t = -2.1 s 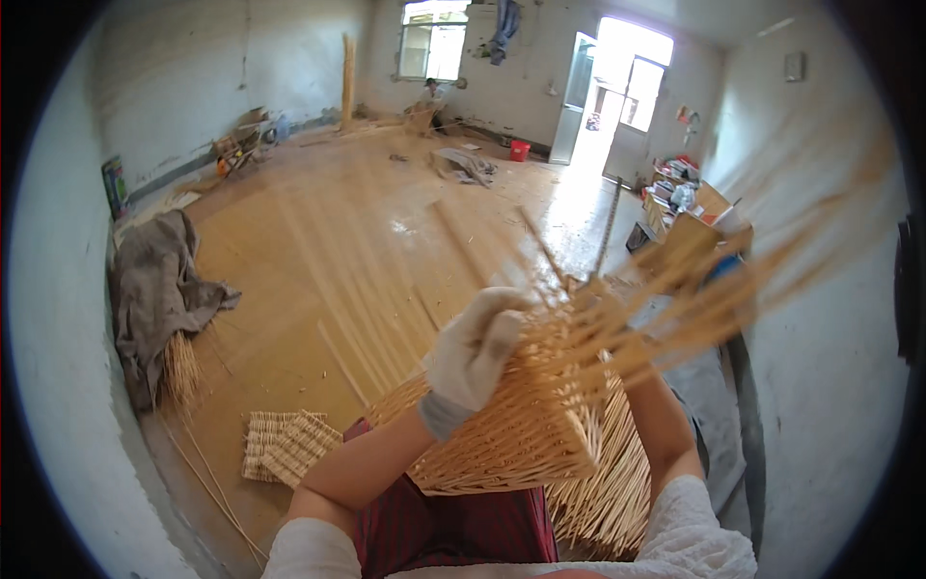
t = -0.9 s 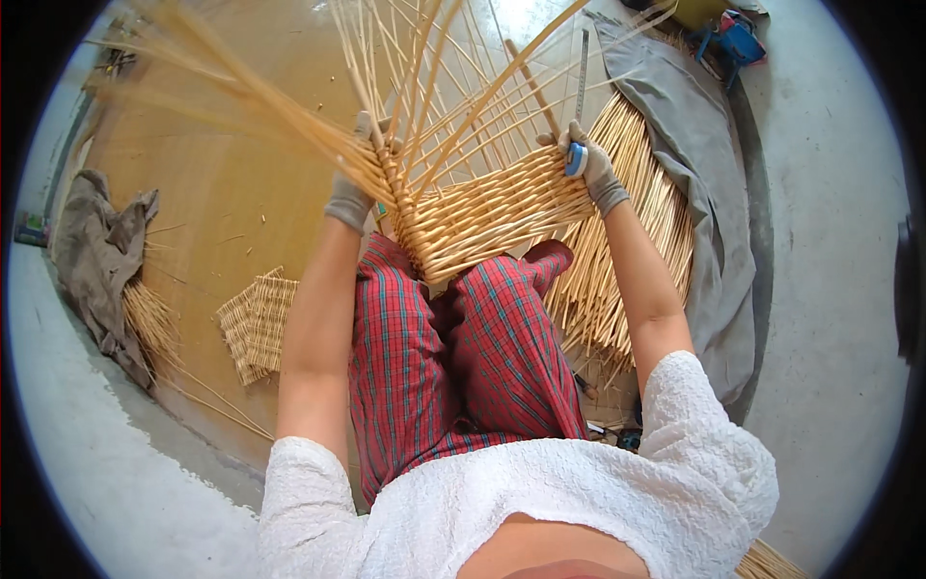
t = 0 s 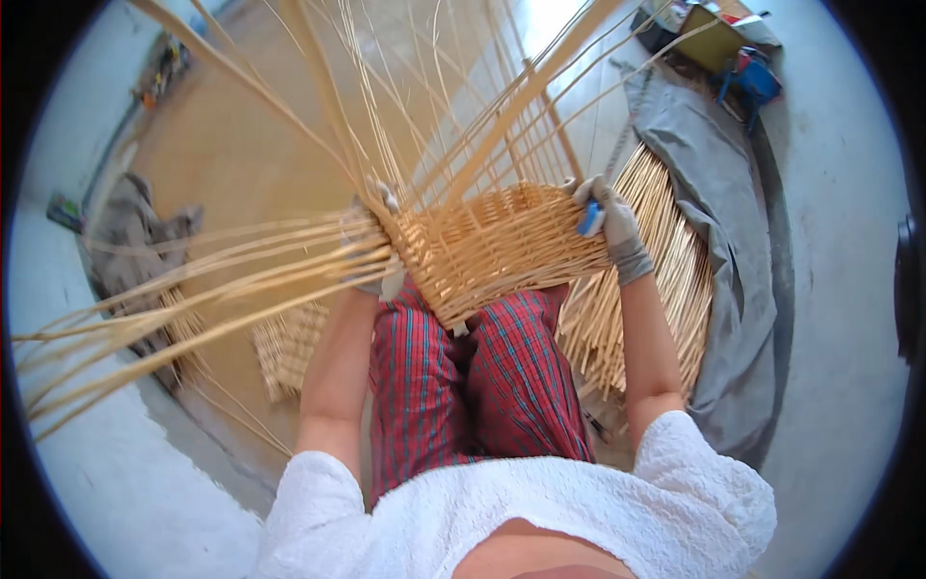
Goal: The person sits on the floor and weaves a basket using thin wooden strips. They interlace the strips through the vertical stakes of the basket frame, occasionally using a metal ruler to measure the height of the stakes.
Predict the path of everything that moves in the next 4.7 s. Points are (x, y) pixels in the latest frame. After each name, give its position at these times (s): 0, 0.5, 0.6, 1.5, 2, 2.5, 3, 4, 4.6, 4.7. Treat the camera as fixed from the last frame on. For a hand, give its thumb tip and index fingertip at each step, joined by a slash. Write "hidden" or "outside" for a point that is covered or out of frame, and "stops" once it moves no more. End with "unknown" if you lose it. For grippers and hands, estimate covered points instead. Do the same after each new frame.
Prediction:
woven wicker basket: (495, 246) (462, 281) (472, 293) (477, 299) (477, 299) (477, 299) (471, 305) (460, 352) (467, 295) (468, 295)
blue and white tape measure: (590, 219) (590, 289) (585, 328) (546, 225) (650, 178) (653, 186) (592, 452) stops
left hand: (363, 181)/(381, 186) (323, 188)/(348, 202) (329, 233)/(359, 247) (322, 212)/(321, 148) (309, 192)/(327, 167) (302, 195)/(315, 162) (391, 345)/(372, 330) (323, 429)/(312, 405) (450, 341)/(410, 321) (454, 333)/(415, 320)
right hand: (604, 172)/(580, 193) (608, 237)/(572, 258) (597, 280)/(563, 295) (506, 217)/(537, 223) (628, 165)/(629, 163) (633, 172)/(625, 163) (530, 429)/(531, 412) (487, 313)/(496, 303) (557, 321)/(563, 312) (555, 317)/(563, 309)

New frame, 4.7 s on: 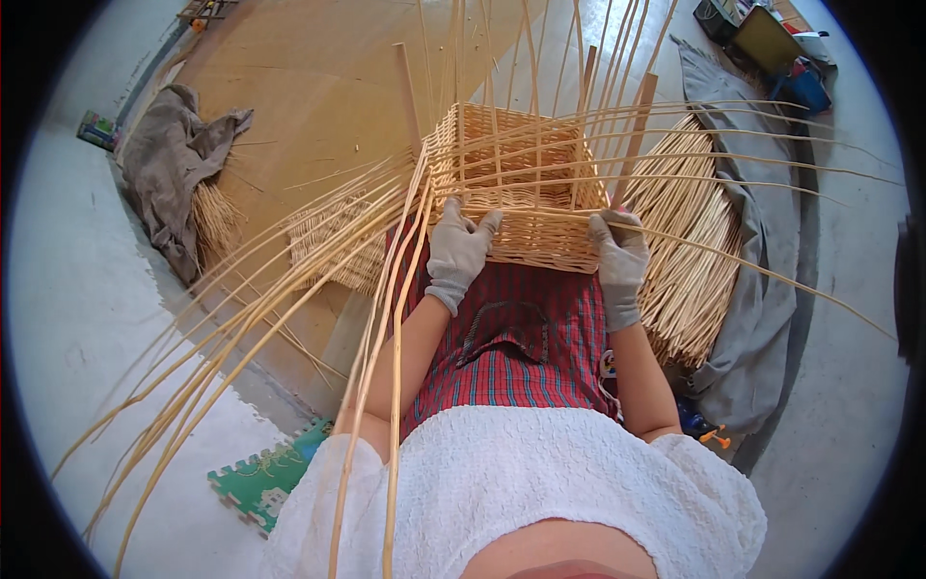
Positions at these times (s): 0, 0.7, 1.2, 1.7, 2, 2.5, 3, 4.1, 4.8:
woven wicker basket: (515, 185) (515, 184) (521, 204) (515, 187) (510, 192) (513, 188) (512, 184) (530, 178) (511, 164)
left hand: (497, 216)/(460, 204) (502, 212)/(473, 203) (499, 213)/(475, 201) (485, 195)/(476, 197) (483, 191)/(475, 195) (503, 219)/(498, 195) (553, 192)/(552, 208) (418, 259)/(410, 228) (456, 215)/(433, 195)
right hand: (595, 219)/(603, 213) (545, 158)/(533, 152) (437, 97)/(445, 88) (553, 149)/(555, 129) (501, 93)/(507, 36) (675, 189)/(663, 171) (590, 104)/(605, 57) (398, 364)/(384, 337) (583, 190)/(577, 180)

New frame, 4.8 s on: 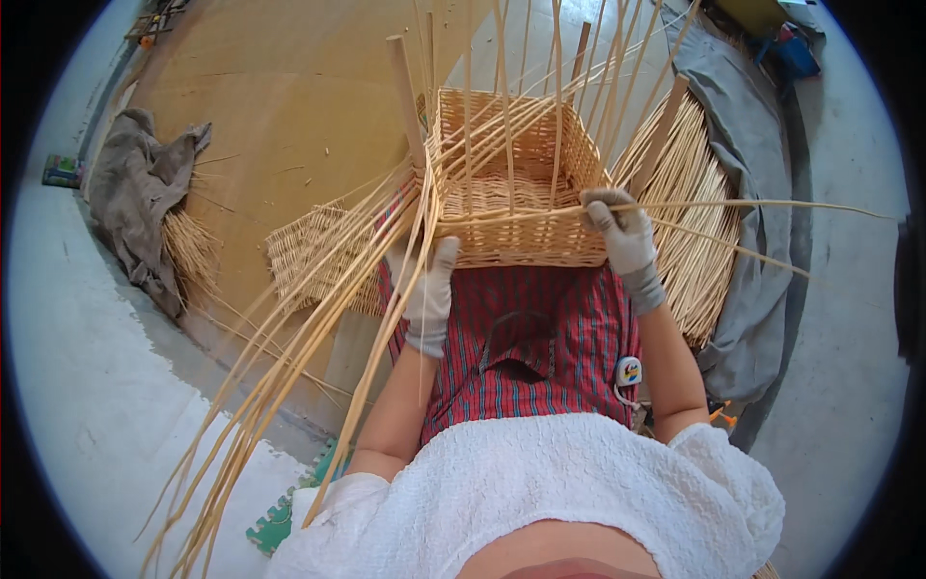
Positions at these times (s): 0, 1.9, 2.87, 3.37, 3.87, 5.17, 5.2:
left hand: (458, 246)/(427, 221) (526, 196)/(521, 209) (578, 202)/(565, 195) (611, 232)/(607, 171) (610, 234)/(600, 178) (633, 179)/(603, 131) (636, 180)/(605, 132)
right hand: (596, 203)/(588, 189) (556, 110)/(557, 58) (652, 139)/(675, 103) (696, 189)/(699, 171) (613, 245)/(619, 200) (590, 174)/(594, 166) (593, 173)/(595, 165)

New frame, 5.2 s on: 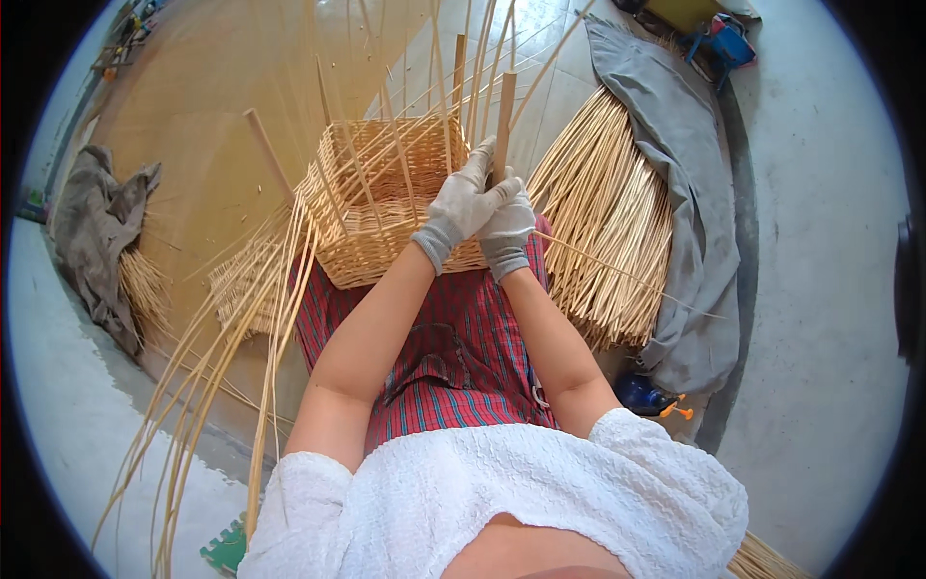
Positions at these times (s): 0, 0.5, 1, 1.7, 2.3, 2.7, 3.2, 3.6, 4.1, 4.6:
woven wicker basket: (394, 200) (396, 203) (407, 197) (395, 197) (415, 192) (412, 185) (411, 194) (397, 202) (394, 194) (401, 202)
left hand: (514, 179)/(484, 139) (410, 265)/(414, 252) (336, 279)/(307, 250) (336, 286)/(313, 274) (334, 278)/(315, 274) (327, 280)/(310, 265) (331, 277)/(313, 263) (327, 262)/(318, 257) (362, 215)/(358, 213) (373, 212)/(351, 217)
right hand: (478, 182)/(482, 174) (483, 181)/(494, 168) (323, 196)/(371, 169) (307, 188)/(332, 140) (283, 82)/(298, 36) (125, 226)/(77, 153) (222, 133)/(255, 55) (451, 197)/(429, 206) (377, 164)/(366, 134) (499, 203)/(491, 190)

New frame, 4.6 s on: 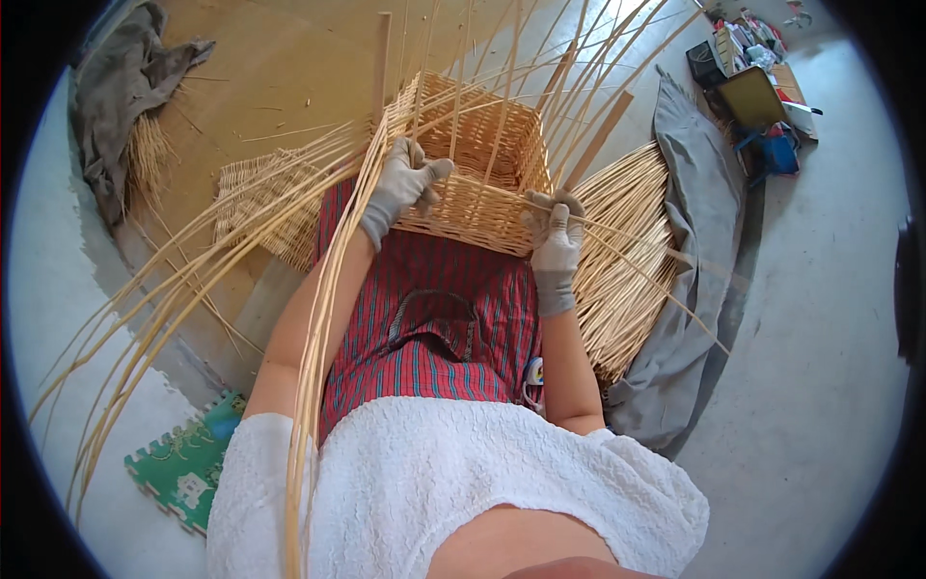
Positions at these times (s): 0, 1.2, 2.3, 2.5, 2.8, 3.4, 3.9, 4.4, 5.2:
left hand: (440, 163)/(418, 158) (484, 193)/(479, 187) (391, 200)/(376, 175) (389, 189)/(374, 162) (358, 185)/(347, 157) (387, 213)/(376, 156) (348, 196)/(343, 169) (421, 171)/(394, 140) (401, 162)/(390, 144)
right hand: (562, 203)/(557, 189) (514, 223)/(538, 186) (292, 235)/(293, 227) (277, 205)/(282, 194) (314, 238)/(341, 232) (319, 371)/(329, 341) (540, 173)/(519, 175) (520, 171)/(519, 159) (559, 194)/(565, 168)

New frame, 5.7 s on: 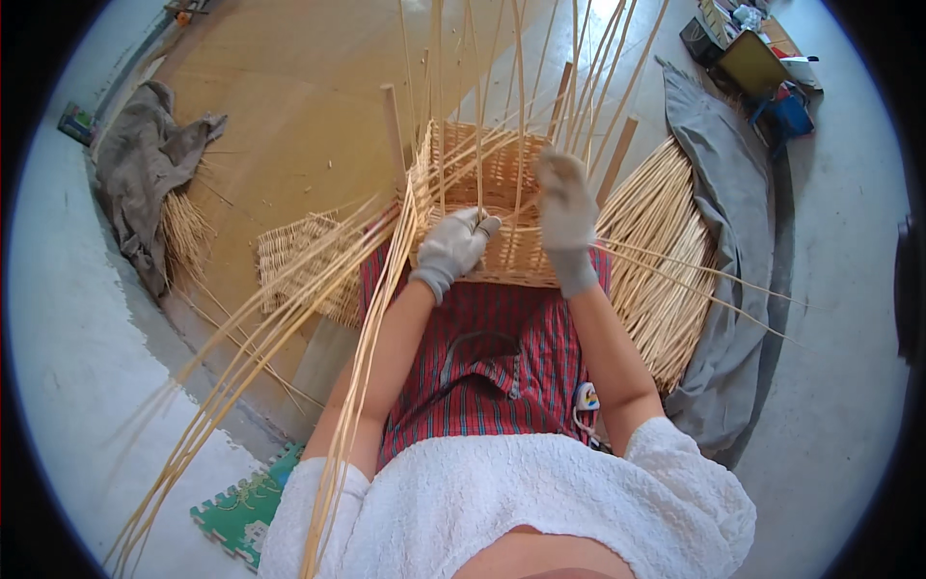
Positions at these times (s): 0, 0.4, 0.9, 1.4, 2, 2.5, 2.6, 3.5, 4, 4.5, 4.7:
woven wicker basket: (492, 203) (486, 207) (484, 206) (482, 207) (482, 207) (474, 206) (476, 201) (498, 202) (496, 212) (494, 207) (487, 206)
left hand: (498, 221)/(491, 228) (498, 205)/(474, 188) (555, 218)/(548, 218) (568, 264)/(579, 206) (491, 214)/(501, 214) (599, 166)/(600, 165) (585, 217)/(586, 200) (416, 252)/(393, 233) (410, 253)/(390, 224) (439, 262)/(423, 236) (449, 244)/(433, 199)
right hand: (554, 177)/(557, 154) (598, 230)/(600, 213) (613, 197)/(625, 176) (671, 223)/(664, 206) (559, 232)/(572, 216) (563, 212)/(579, 213) (564, 209)/(581, 206) (426, 153)/(492, 165) (366, 116)/(430, 55) (553, 227)/(519, 224) (539, 244)/(529, 243)

